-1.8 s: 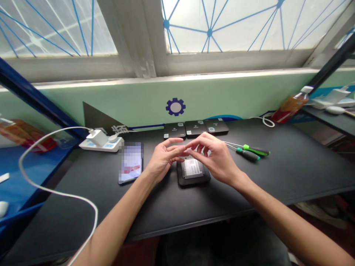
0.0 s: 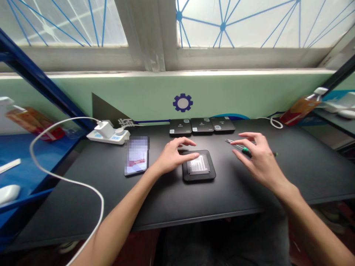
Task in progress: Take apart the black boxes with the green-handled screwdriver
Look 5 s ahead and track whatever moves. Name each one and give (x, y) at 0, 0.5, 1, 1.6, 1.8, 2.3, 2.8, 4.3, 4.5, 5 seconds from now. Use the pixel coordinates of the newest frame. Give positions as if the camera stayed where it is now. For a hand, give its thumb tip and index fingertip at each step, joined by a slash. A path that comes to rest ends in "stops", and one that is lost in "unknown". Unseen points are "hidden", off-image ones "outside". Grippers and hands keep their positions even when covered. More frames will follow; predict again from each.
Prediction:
lime-green and black screwdriver: (255, 148) (254, 143) (248, 123) (222, 132) (223, 138) (220, 154) (217, 153) (221, 150) stops
left hand: (199, 155)/(196, 147) (203, 174)/(202, 154) (201, 164)/(199, 150) (203, 190)/(210, 160) (204, 188)/(210, 162) (202, 186)/(206, 159) (201, 184)/(205, 163) (200, 184)/(205, 169) stops
right hand: (235, 150)/(233, 145) (258, 146)/(257, 145) (256, 120)/(256, 121) (229, 105)/(223, 124) (230, 114)/(225, 134) (227, 139)/(222, 143) (225, 137)/(219, 137) (224, 140)/(222, 136) (232, 130)/(218, 137) (235, 130)/(221, 140)

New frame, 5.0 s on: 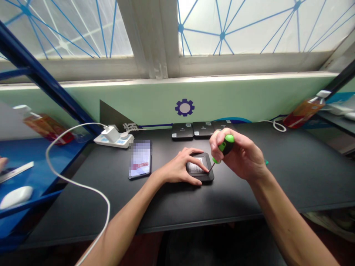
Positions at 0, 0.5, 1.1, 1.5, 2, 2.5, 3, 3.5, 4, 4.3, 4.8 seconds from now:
left hand: (202, 187)/(207, 173) (202, 188)/(207, 162) (202, 189)/(208, 163) (203, 190)/(208, 163) (203, 189)/(208, 163) (203, 189)/(208, 163) (203, 184)/(207, 148) (202, 186)/(205, 152) (203, 184)/(205, 153) (198, 168)/(195, 152) (197, 172)/(192, 155)
right hand: (233, 136)/(221, 144) (236, 138)/(222, 148) (229, 144)/(221, 147) (233, 141)/(219, 146) (230, 141)/(220, 145) (230, 143)/(221, 148) (233, 141)/(223, 147) (230, 140)/(218, 147) (231, 138)/(216, 143) (222, 149)/(224, 142) (221, 150)/(218, 146)

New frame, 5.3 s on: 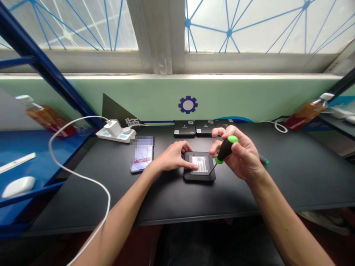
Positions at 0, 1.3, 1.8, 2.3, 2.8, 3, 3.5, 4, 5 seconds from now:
lime-green and black screwdriver: (221, 156) (222, 156) (221, 157) (221, 157) (210, 133) (199, 132) (198, 132) (198, 134) (195, 134)
left hand: (198, 170)/(192, 153) (198, 170)/(194, 153) (198, 170)/(195, 153) (198, 169)/(197, 153) (199, 169)/(195, 155) (198, 170)/(194, 155) (199, 170)/(195, 154) (196, 162)/(194, 153) (197, 162)/(192, 155)
right hand: (230, 144)/(224, 140) (236, 139)/(221, 144) (230, 146)/(220, 146) (231, 146)/(222, 145) (221, 113)/(214, 116) (204, 112)/(201, 115) (201, 114)/(200, 116) (196, 120)/(198, 118) (199, 115)/(192, 121)

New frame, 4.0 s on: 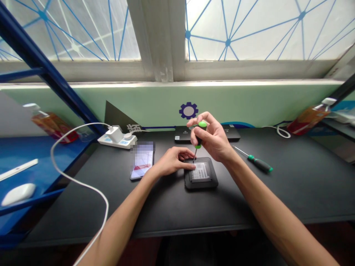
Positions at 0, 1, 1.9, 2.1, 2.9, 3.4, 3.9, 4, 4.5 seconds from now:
right hand: (196, 128)/(198, 125) (200, 122)/(192, 128) (193, 128)/(198, 125) (201, 120)/(193, 123) (201, 123)/(192, 127) (196, 126)/(193, 127) (195, 128)/(195, 126) (199, 124)/(193, 126) (199, 121)/(190, 127)

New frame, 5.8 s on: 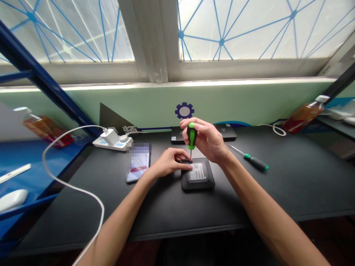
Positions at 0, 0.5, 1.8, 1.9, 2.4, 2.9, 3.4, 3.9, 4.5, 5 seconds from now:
black box with white label: (197, 174) (197, 174) (197, 174) (197, 175) (197, 174) (198, 174) (199, 173) (198, 169) (193, 164) (193, 164)
lime-green and black screwdriver: (191, 143) (190, 142) (190, 144) (189, 145) (192, 144) (192, 144) (206, 135) (212, 143) (209, 147) (207, 145)
left hand: (196, 170)/(191, 163) (196, 170)/(191, 163) (195, 171)/(191, 157) (195, 171)/(191, 158) (194, 171)/(190, 156) (195, 170)/(189, 152) (196, 179)/(197, 145) (203, 184)/(203, 151) (202, 179)/(197, 152) (202, 179)/(197, 151)
right hand: (192, 124)/(184, 127) (189, 126)/(184, 128) (191, 127)/(182, 129) (190, 128)/(183, 129) (193, 127)/(184, 131) (190, 133)/(190, 130) (222, 107)/(211, 112) (223, 120)/(215, 123) (218, 125)/(211, 129) (215, 128)/(210, 129)

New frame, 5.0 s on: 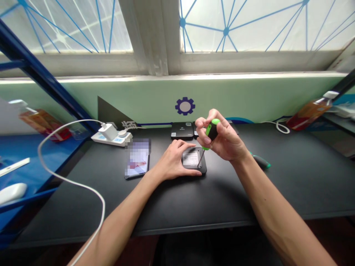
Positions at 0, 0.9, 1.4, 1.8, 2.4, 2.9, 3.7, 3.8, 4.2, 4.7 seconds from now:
left hand: (201, 176)/(197, 148) (201, 177)/(199, 149) (201, 176)/(199, 149) (202, 176)/(198, 150) (202, 177)/(198, 150) (201, 177)/(198, 150) (202, 177)/(199, 151) (202, 177)/(200, 152) (201, 176)/(203, 165) (201, 175)/(202, 165)
right hand: (217, 124)/(211, 125) (216, 122)/(211, 124) (221, 119)/(214, 124) (218, 117)/(206, 130) (222, 122)/(211, 131) (223, 126)/(210, 136) (218, 123)/(205, 132) (215, 127)/(207, 134) (215, 127)/(206, 133) (213, 127)/(205, 131)

